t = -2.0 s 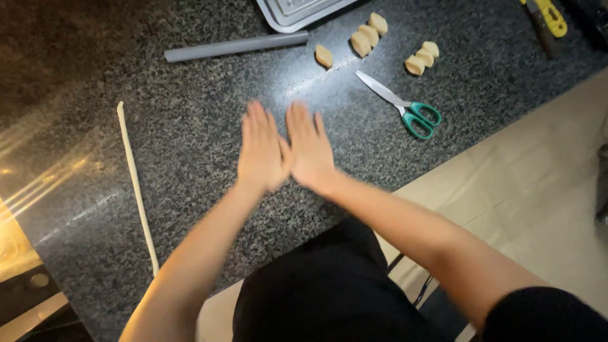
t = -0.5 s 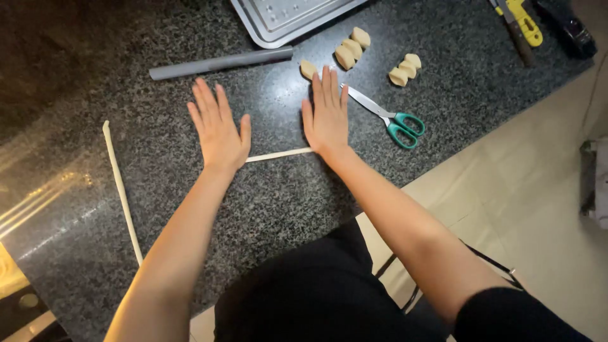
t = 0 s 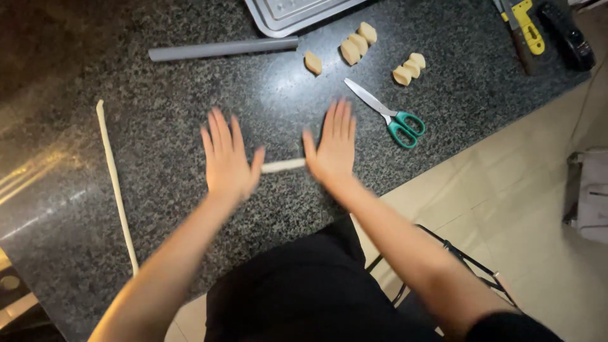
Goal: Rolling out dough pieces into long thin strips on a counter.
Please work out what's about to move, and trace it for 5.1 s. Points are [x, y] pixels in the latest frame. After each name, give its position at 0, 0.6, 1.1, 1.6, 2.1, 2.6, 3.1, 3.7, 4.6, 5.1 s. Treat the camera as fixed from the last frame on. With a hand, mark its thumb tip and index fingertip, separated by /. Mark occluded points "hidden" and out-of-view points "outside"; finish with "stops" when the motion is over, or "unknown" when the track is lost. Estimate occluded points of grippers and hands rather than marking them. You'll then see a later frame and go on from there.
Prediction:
long thin dough strip: [283, 165] [297, 203] [280, 204] [298, 172] [297, 164] [300, 164] [300, 152] [306, 160] [318, 154] [318, 160]
green-handled scissors: [389, 114] [389, 114] [389, 114] [389, 114] [389, 114] [389, 114] [389, 114] [389, 114] [391, 93] [394, 93]
left hand: [262, 148]/[230, 117] [273, 229]/[271, 201] [321, 203]/[322, 185] [283, 162]/[290, 159] [266, 172]/[265, 168] [291, 144]/[285, 120] [282, 128]/[257, 94] [282, 147]/[263, 115] [281, 164]/[267, 130] [279, 166]/[265, 132]
right hand: [306, 132]/[335, 103] [323, 211]/[330, 182] [328, 193]/[332, 188] [308, 187]/[307, 173] [321, 168]/[320, 153] [291, 145]/[297, 116] [313, 102]/[331, 71] [332, 145]/[351, 110] [369, 102]/[401, 74] [363, 122]/[388, 89]

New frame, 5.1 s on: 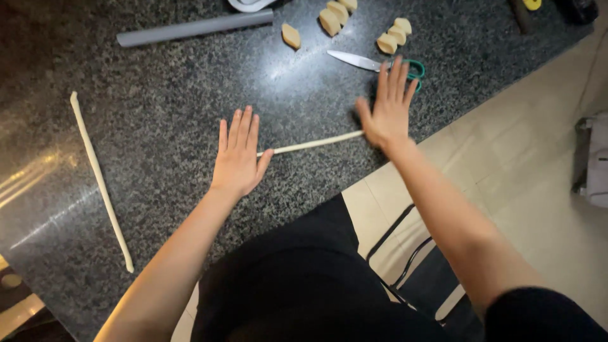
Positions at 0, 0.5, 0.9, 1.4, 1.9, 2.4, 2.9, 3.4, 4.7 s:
long thin dough strip: [312, 144] [315, 140] [313, 143] [273, 134] [267, 135] [275, 161] [270, 155] [269, 157] [273, 168]
left hand: [271, 152]/[255, 117] [263, 157]/[261, 150] [267, 159]/[264, 151] [211, 149]/[211, 143] [215, 100]/[203, 77] [271, 149]/[255, 118] [233, 143]/[210, 116] [217, 154]/[185, 127] [213, 180]/[187, 150]
right hand: [357, 103]/[383, 67] [364, 152]/[377, 126] [369, 139]/[370, 137] [338, 127]/[335, 126] [317, 87]/[316, 73] [276, 147]/[282, 111] [300, 140]/[318, 104] [325, 136]/[345, 102] [348, 145]/[365, 115]

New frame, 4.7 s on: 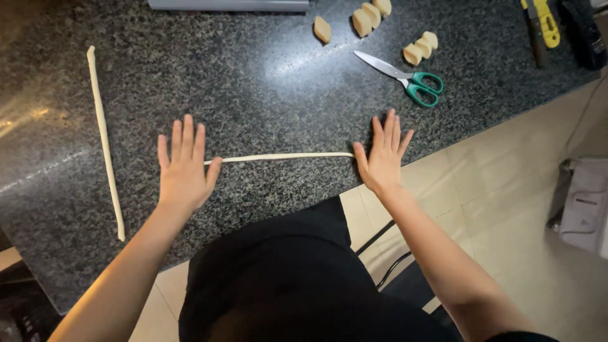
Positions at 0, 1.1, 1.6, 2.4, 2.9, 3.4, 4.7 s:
long thin dough strip: [281, 156] [301, 141] [298, 124] [292, 132] [296, 113] [289, 113] [301, 119]
left hand: [218, 159]/[197, 125] [207, 146]/[206, 139] [213, 140]/[212, 129] [298, 118]/[291, 87] [280, 91]/[253, 49] [245, 75]/[210, 39] [220, 98]/[199, 66]
right hand: [357, 144]/[378, 118] [397, 124]/[400, 121] [384, 131]/[383, 124] [302, 118]/[312, 89] [320, 75]/[350, 44] [341, 83]/[378, 54] [392, 86]/[424, 67]

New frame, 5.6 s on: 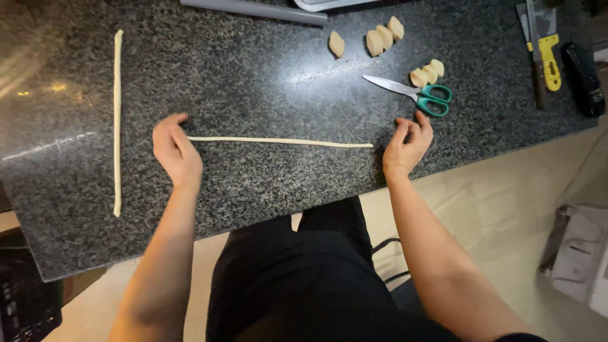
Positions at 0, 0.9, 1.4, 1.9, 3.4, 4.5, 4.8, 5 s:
long thin dough strip: [275, 141] [284, 130] [300, 120] [242, 71] [183, 67] [198, 49] stops
left hand: [177, 126]/[185, 119] [197, 136]/[195, 130] [219, 151]/[215, 146] [221, 161]/[217, 157] [229, 144]/[228, 143] [259, 125]/[246, 121] [352, 55]/[352, 51] [362, 15]/[369, 10]
right hand: [404, 123]/[399, 123] [379, 132]/[379, 124] [375, 83]/[374, 78] outside outside [418, 67]/[417, 53] [421, 77]/[426, 63] [419, 83]/[424, 68]

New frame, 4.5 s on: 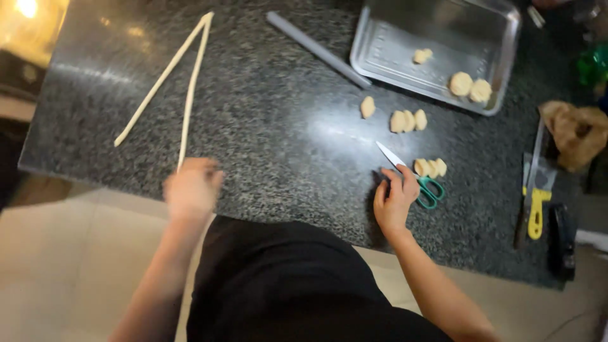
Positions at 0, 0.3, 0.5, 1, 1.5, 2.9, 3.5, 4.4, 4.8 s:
single dough piece: [368, 107] [368, 107] [368, 107] [346, 125] [335, 133] [312, 171] stops
green-handled scissors: [411, 177] [411, 177] [411, 177] [411, 177] [411, 177] [468, 235] [476, 240] stops
cluster of three small dough pieces: [430, 168] [430, 168] [430, 168] [430, 168] [430, 168] [443, 180] [418, 182] [453, 132] [453, 132]
left hand: [221, 175]/[211, 166] [328, 150]/[330, 146] [350, 122]/[358, 120] [343, 131]/[349, 120] [342, 137]/[339, 128] [429, 196]/[440, 168] [420, 187]/[428, 178] [452, 142]/[476, 126] [408, 146]/[420, 113]
right hand: [384, 184]/[385, 172] [383, 193]/[390, 183] [380, 197]/[388, 187] [373, 194]/[381, 185] [364, 191]/[374, 181] [455, 237]/[460, 233] [459, 239]/[464, 236] stops

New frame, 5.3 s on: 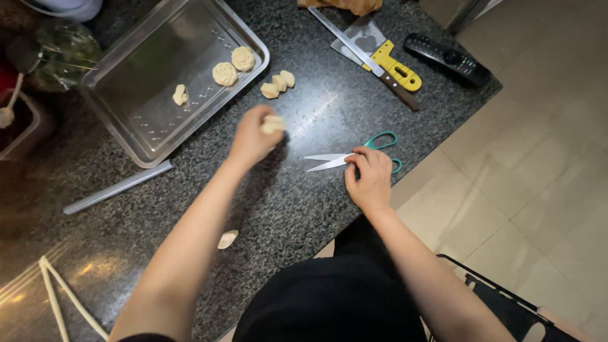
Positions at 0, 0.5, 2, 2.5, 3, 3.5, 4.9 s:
green-handled scissors: [354, 158] [354, 155] [359, 134] stops
cluster of three larger dough pieces: [273, 124] [309, 106] [292, 110] stops
gray rolling pin: [119, 187] [119, 187] [154, 252] [203, 271] [209, 260] [211, 258] [206, 240]
left hand: [280, 131]/[272, 115] [306, 120]/[300, 93] [151, 268]/[147, 251] [188, 288]/[176, 270] [182, 267]/[156, 255] [181, 264]/[151, 251] [165, 237]/[131, 228]
right hand: [351, 165]/[350, 160] [351, 161]/[350, 157] [255, 222]/[240, 216] [221, 261]/[215, 251] [214, 261]/[207, 238] [210, 239]/[202, 216] [188, 212]/[185, 184]

